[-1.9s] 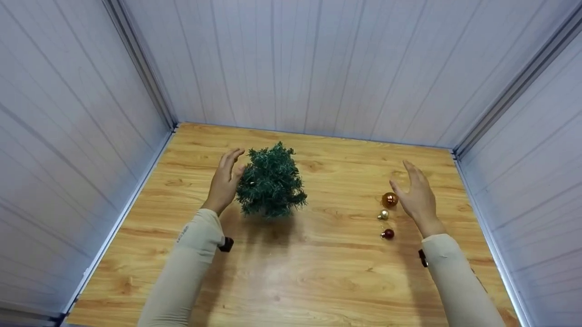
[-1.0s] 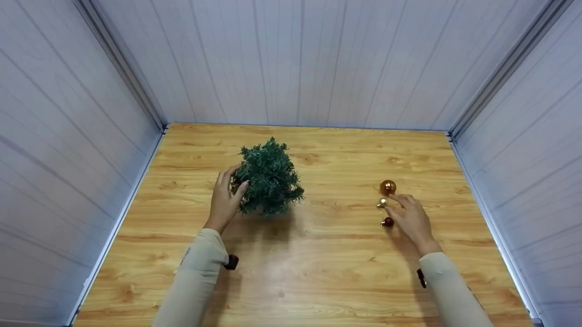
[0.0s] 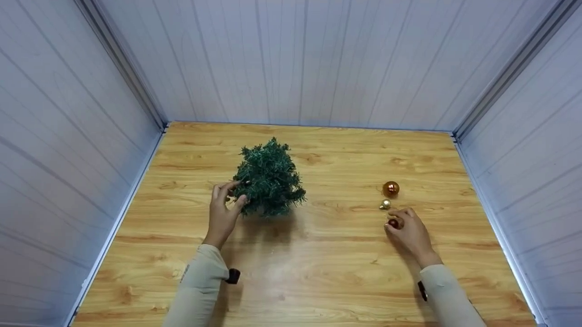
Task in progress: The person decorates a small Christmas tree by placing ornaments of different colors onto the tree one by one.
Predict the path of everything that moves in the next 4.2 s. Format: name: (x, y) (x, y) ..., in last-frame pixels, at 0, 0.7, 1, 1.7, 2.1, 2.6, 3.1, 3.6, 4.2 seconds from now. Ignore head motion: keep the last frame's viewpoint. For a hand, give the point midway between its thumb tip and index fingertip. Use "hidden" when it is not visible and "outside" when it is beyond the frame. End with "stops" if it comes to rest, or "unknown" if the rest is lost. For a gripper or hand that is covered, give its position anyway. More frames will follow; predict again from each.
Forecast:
dark red ball ornament: (394, 223) (394, 224) (394, 223) (391, 223) (392, 222) (390, 220) (387, 218) (384, 217) (376, 227)
left hand: (240, 186) (235, 190) (232, 190) (234, 192) (236, 191) (238, 193) (239, 196) stops
right hand: (385, 218) (387, 221) (387, 221) (385, 221) (387, 220) (384, 219) (382, 216) (379, 215) (372, 224)

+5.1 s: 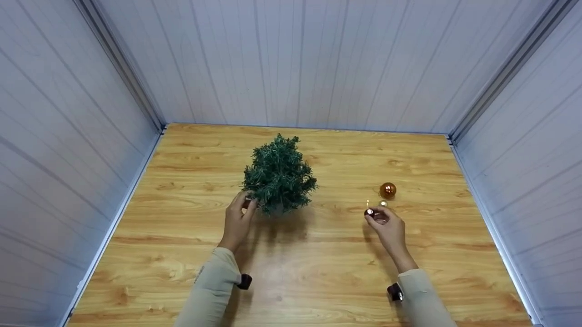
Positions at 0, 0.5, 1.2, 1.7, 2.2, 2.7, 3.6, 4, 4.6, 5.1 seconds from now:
dark red ball ornament: (370, 213) (362, 212) (353, 214) (347, 213) (342, 211) (338, 209) (329, 210) (325, 210) stops
right hand: (364, 211) (357, 211) (348, 212) (342, 210) (337, 208) (333, 206) (324, 207) (321, 207) stops

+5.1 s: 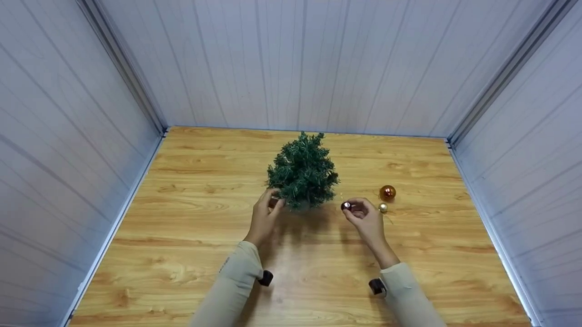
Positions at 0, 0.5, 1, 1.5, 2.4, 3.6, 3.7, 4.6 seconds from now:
dark red ball ornament: (346, 207) (344, 208) (343, 208) (340, 207) (337, 207) (331, 201) (330, 201) (322, 195)
left hand: (281, 193) (280, 193) (280, 193) (281, 192) (277, 193) (287, 192) (288, 192) (308, 189)
right hand: (342, 205) (340, 206) (337, 207) (335, 206) (333, 206) (325, 200) (324, 199) (317, 194)

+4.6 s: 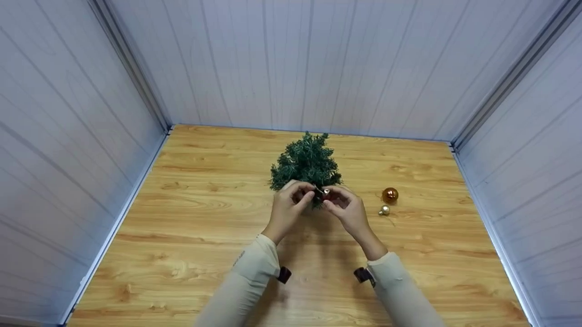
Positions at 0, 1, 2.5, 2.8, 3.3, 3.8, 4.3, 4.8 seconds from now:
dark red ball ornament: (326, 195) (322, 194) (320, 203) (318, 204) stops
right hand: (320, 194) (316, 192) (314, 202) (312, 203) (310, 204) (312, 198) stops

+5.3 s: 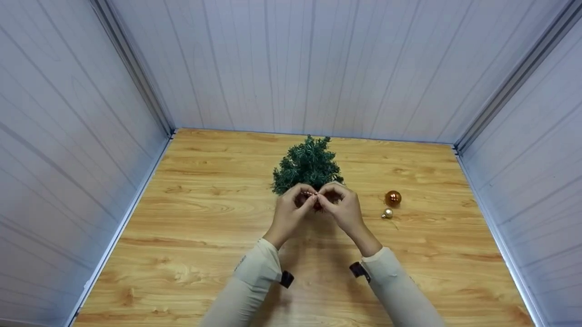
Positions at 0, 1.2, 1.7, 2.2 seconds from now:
dark red ball ornament: (317, 204) (317, 199) (316, 191) (314, 190)
left hand: (313, 192) (315, 180) (315, 172) (311, 169)
right hand: (314, 194) (316, 186) (316, 181) (317, 176)

